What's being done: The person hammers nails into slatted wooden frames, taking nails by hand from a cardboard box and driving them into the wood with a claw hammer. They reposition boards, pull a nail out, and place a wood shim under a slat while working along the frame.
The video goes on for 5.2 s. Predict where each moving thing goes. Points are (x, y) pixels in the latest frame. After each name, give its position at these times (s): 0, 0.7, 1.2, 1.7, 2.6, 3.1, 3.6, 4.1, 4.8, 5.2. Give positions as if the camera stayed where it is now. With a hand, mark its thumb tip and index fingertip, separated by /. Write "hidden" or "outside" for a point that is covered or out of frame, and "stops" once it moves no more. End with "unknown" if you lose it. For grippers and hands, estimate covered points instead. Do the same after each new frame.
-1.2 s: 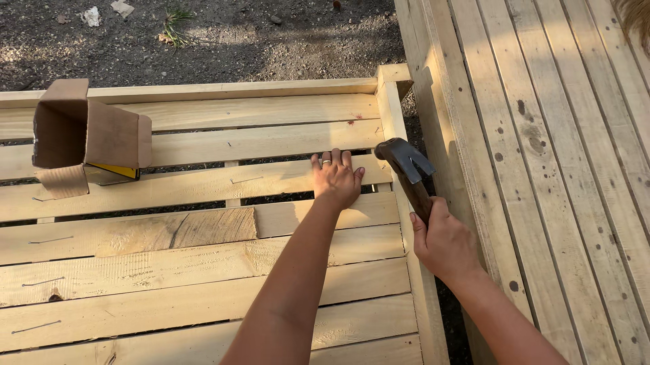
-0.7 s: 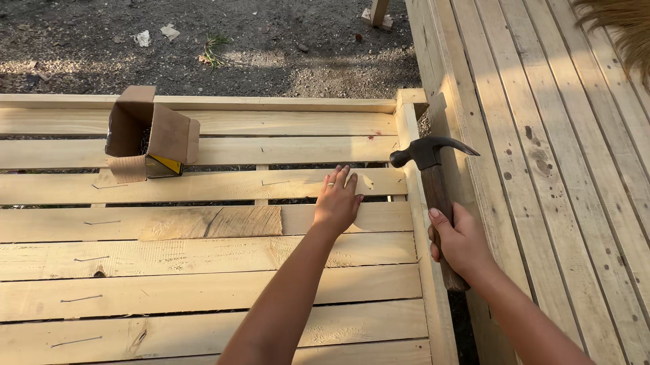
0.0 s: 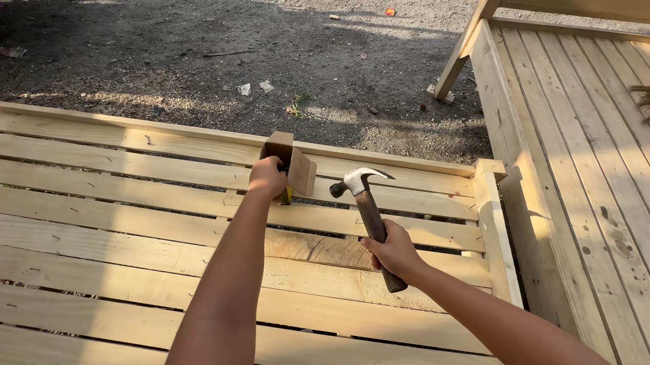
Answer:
claw hammer with wooden handle: (373, 221) (357, 235) (372, 232) (385, 231) (467, 228) (416, 280) (413, 286) (411, 285) (399, 266) (395, 269)
short wooden shim board: (310, 248) (310, 248) (310, 248) (310, 248) (433, 299) (441, 295) stops
small steel nail: hidden hidden hidden (312, 196) (330, 232) (339, 251) (348, 249) stops
left hand: (281, 175)/(281, 166) (279, 174)/(282, 172) (265, 168)/(270, 158) (310, 199)/(308, 198) (454, 300)/(468, 293) (341, 256)/(344, 248) (348, 249)/(347, 251) (353, 253)/(352, 253) (352, 256)/(345, 235) (335, 266)/(336, 249)
right hand: (362, 239)/(370, 237) (340, 246)/(345, 248) (361, 250)/(369, 245) (376, 247)/(383, 245) (456, 247)/(469, 245) (409, 303)/(416, 299) (406, 309)/(412, 301) (405, 307)/(412, 299) (397, 291)/(408, 284) (393, 295)/(402, 285)

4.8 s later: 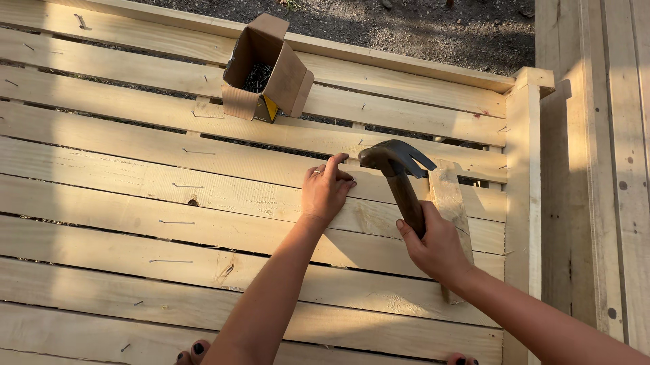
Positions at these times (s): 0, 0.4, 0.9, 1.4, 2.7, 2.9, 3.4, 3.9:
claw hammer with wooden handle: (405, 198) (400, 201) (401, 181) (391, 157) (524, 159) (520, 164) (555, 204) (545, 206)
left hand: (352, 183)/(345, 160) (331, 194)/(333, 175) (320, 162)/(323, 149) (273, 76)/(269, 71) (254, 82)/(257, 74) (253, 68)/(242, 69) (220, 62)/(211, 69) (206, 43)/(209, 49)
right hand: (401, 224)/(413, 217) (396, 227)/(406, 217) (393, 203)/(405, 201) (377, 178)/(389, 179) (507, 182)/(516, 188) (503, 192)/(505, 193) (534, 217)/(535, 221) (525, 217)/(527, 221)

